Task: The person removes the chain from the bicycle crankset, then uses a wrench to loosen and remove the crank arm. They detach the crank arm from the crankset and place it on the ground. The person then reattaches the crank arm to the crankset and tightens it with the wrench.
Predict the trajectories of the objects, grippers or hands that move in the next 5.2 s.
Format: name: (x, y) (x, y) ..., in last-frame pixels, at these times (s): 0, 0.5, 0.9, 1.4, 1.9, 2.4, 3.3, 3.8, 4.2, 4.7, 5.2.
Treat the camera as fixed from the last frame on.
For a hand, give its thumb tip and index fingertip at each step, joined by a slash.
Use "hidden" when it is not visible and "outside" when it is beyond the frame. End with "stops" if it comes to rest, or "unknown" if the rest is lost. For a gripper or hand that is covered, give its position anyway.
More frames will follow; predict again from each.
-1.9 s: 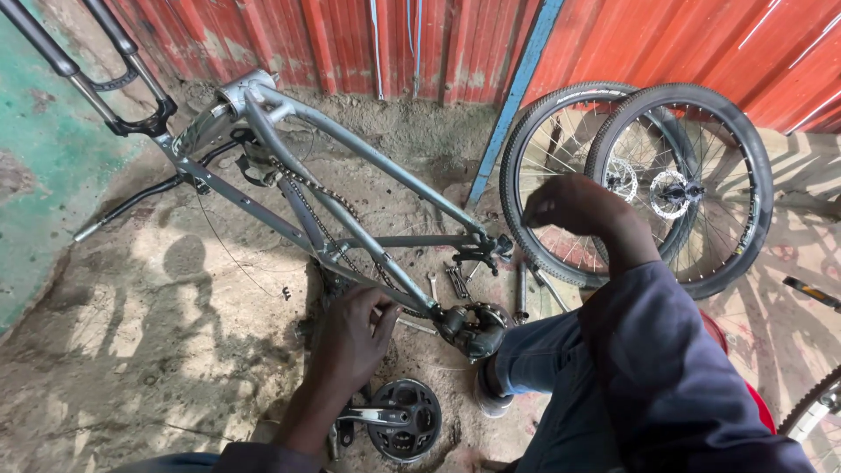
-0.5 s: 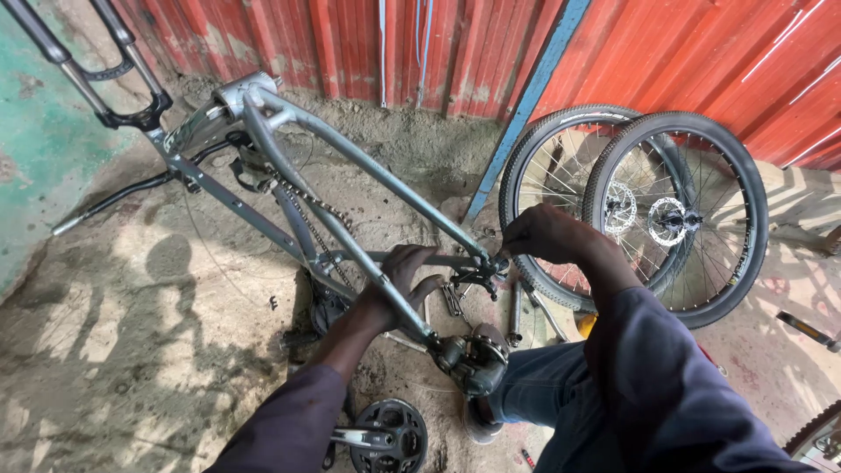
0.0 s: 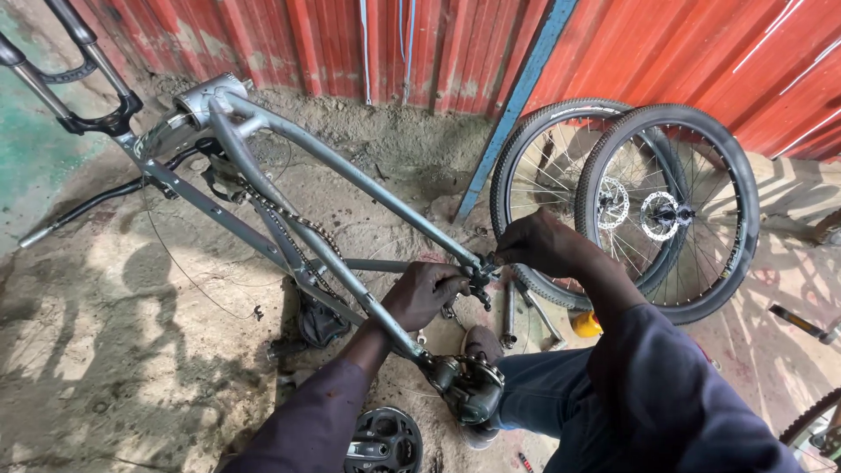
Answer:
thin black cable piece: hidden hidden hidden hidden hidden hidden hidden hidden (420, 243) (377, 253) (363, 250)
left hand: (465, 281)/(456, 301) (458, 282)/(449, 286) (466, 284)/(458, 297) (458, 284)/(454, 307) (461, 278)/(462, 298) (463, 275)/(465, 299) (475, 289)/(470, 311) (460, 288)/(452, 294) (381, 326)/(395, 320) (372, 324)/(364, 307) (380, 325)/(368, 301)
right hand: (498, 264)/(497, 258) (490, 255)/(496, 251) (482, 252)/(492, 244) (501, 243)/(514, 224) (545, 200)/(523, 208) (549, 209)/(527, 211) (515, 170)/(501, 211) (564, 143)/(537, 186) (499, 147)/(477, 180) (402, 154)/(391, 174) (357, 140)/(343, 168)

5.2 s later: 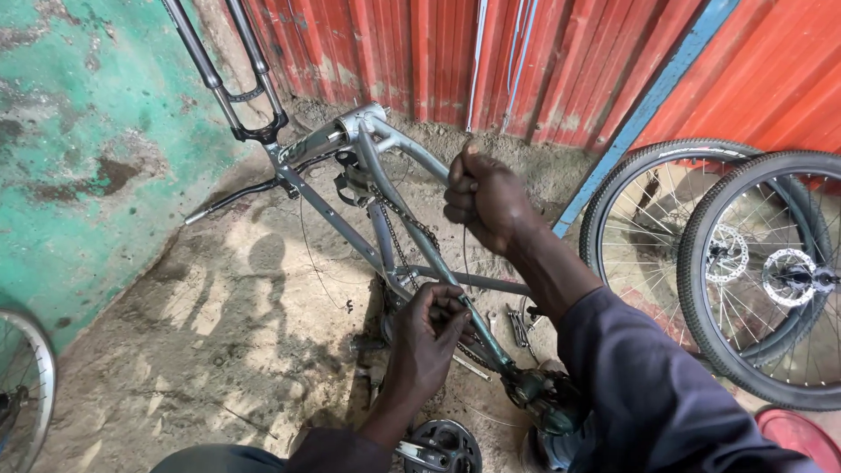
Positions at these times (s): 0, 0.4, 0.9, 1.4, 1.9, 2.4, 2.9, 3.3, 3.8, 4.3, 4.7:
thin black cable piece: (465, 250) (459, 256) (452, 257) (470, 287) (487, 315) hidden hidden hidden hidden hidden hidden
left hand: (470, 321)/(461, 297) (471, 323)/(461, 298) (449, 291)/(448, 286) (446, 279)/(441, 283) (464, 298)/(450, 299) unknown
right hand: (473, 153)/(460, 175) (466, 158)/(454, 181) (429, 184)/(413, 208) (436, 262)/(434, 247) (593, 228)/(590, 236) (511, 314)/(512, 295) (490, 307)/(483, 297) (408, 462)/(411, 454) (497, 325)/(511, 308) (497, 318)/(495, 323) (490, 316)/(493, 315)

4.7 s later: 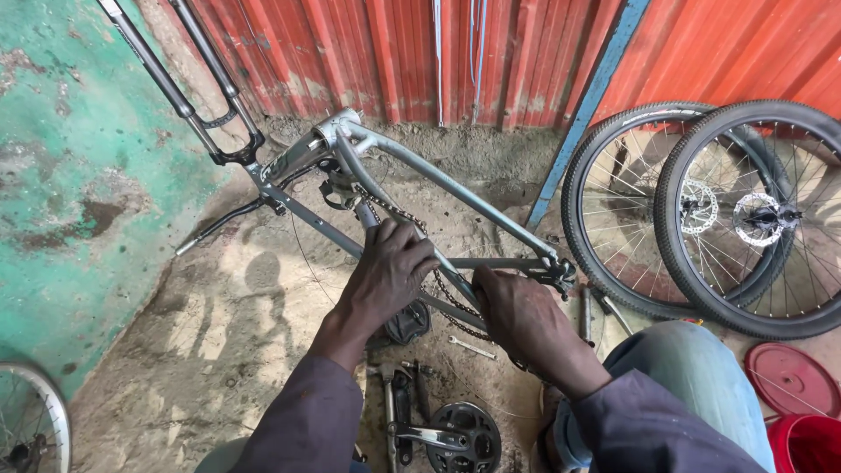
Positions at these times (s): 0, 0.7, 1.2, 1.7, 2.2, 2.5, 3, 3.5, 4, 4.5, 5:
left hand: (438, 260)/(424, 260) (451, 267)/(422, 262) (463, 294)/(430, 270) (463, 288)/(426, 277) (461, 289)/(428, 256) (461, 291)/(444, 270) (453, 276)/(442, 263) (456, 283)/(439, 262) (467, 291)/(444, 272) stops

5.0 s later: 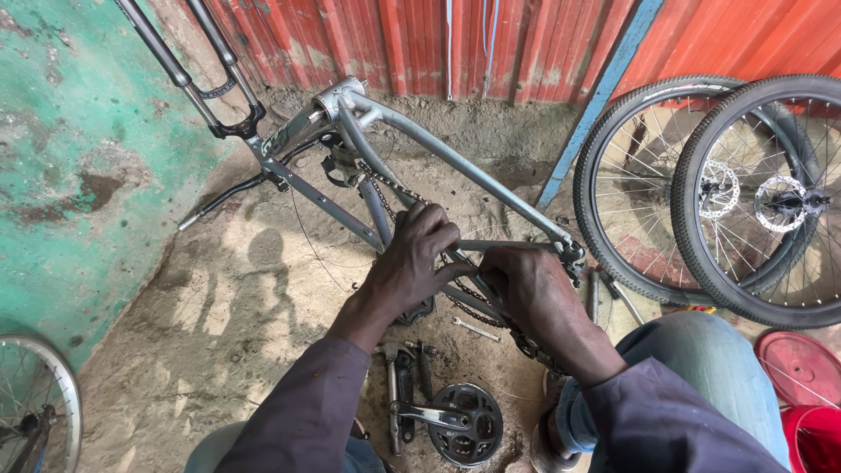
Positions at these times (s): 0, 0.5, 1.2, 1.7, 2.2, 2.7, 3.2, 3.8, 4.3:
black chainring crankset with silver arm: (464, 423) (464, 423) (464, 423) (464, 423) (464, 423) (464, 423) (441, 416) (324, 275) (286, 282)
thin metal spoke: hidden hidden hidden hidden (458, 250) (484, 172) (508, 101) (437, 158) (363, 217)
left hand: (476, 272)/(451, 250) (475, 264)/(451, 246) (458, 248)/(436, 235) (443, 229)/(432, 222) (450, 245)/(457, 246) (375, 347)/(386, 346) (409, 424)/(422, 397) (313, 258)/(287, 254) (216, 252)/(260, 271)
right hand: (489, 273)/(489, 279) (485, 271)/(482, 275) (481, 268)/(482, 270) (477, 281)/(484, 273) (473, 252)/(482, 258) (510, 171)/(490, 157) (548, 111)/(536, 98) (441, 149)/(426, 130) (383, 231)/(368, 236)

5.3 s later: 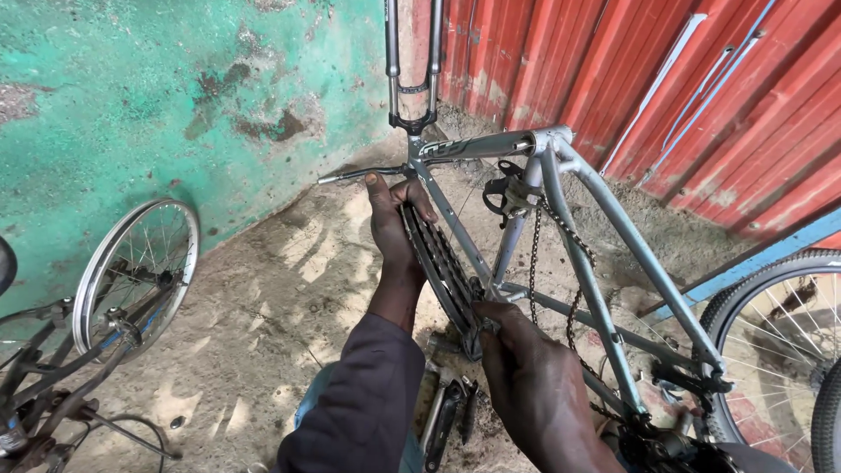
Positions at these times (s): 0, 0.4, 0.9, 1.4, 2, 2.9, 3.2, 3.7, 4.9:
black chainring crankset with silver arm: (440, 276) (450, 263) (445, 255) (472, 257) (479, 255) (468, 248) (449, 255) (452, 247) (450, 264)
thin metal spoke: (470, 315) (466, 313) (467, 320) (471, 321) (471, 324) (465, 319) (459, 319) (458, 315) (455, 305)
left hand: (364, 180)/(424, 218) (373, 187)/(426, 218) (365, 191)/(419, 222) (367, 200)/(426, 229) (366, 203)/(425, 229) (372, 208)/(425, 232) (347, 207)/(401, 224) (343, 206)/(400, 228) (358, 202)/(414, 232)
right hand: (495, 345)/(480, 310) (487, 337)/(475, 315) (489, 347)/(475, 323) (495, 349)/(482, 325) (482, 342)/(470, 332) (471, 340)/(463, 326) (458, 338)/(453, 306) (473, 350)/(462, 316) (477, 343)/(458, 303)

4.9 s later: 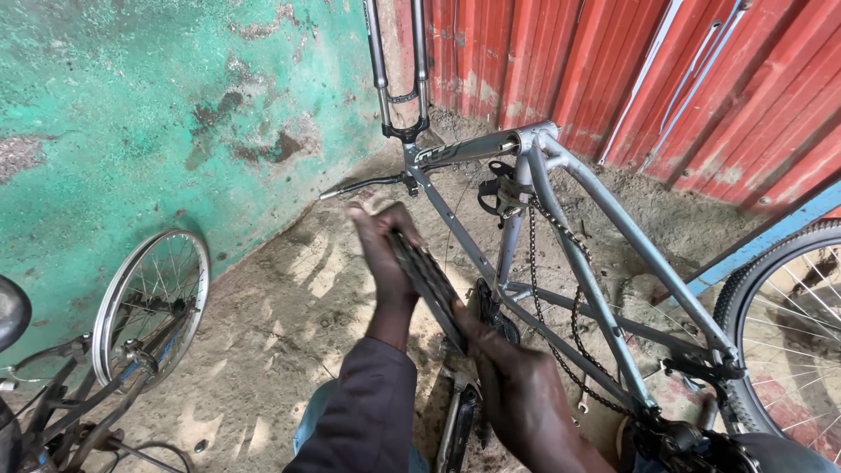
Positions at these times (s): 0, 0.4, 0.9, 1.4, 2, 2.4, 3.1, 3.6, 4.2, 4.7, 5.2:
black chainring crankset with silver arm: (428, 286) (420, 286) (417, 285) (433, 295) (506, 358) (511, 356) (498, 361) (471, 309) (423, 292) (428, 284) (433, 283)
thin metal spoke: (459, 313) (466, 329) (473, 344) (534, 285) (613, 199) (599, 201) (591, 240) (560, 293) (526, 418) (482, 319) (488, 319)
left hand: (350, 219)/(410, 242) (325, 221)/(392, 241) (340, 224)/(399, 241) (360, 208)/(418, 242) (489, 231)/(519, 297) (511, 240)/(535, 274) (500, 238)/(521, 293) (390, 227)/(455, 261) (320, 226)/(400, 247) (332, 239)/(402, 248) (357, 250)/(419, 258)
right hand: (484, 350)/(461, 311) (504, 365)/(468, 324) (506, 388)/(484, 335) (566, 380)/(537, 315) (631, 202)/(582, 254) (605, 217)/(575, 283) (598, 233)/(570, 296) (586, 294)/(561, 289) (516, 400)/(504, 382) (520, 367)/(491, 330) (530, 368)/(495, 323)

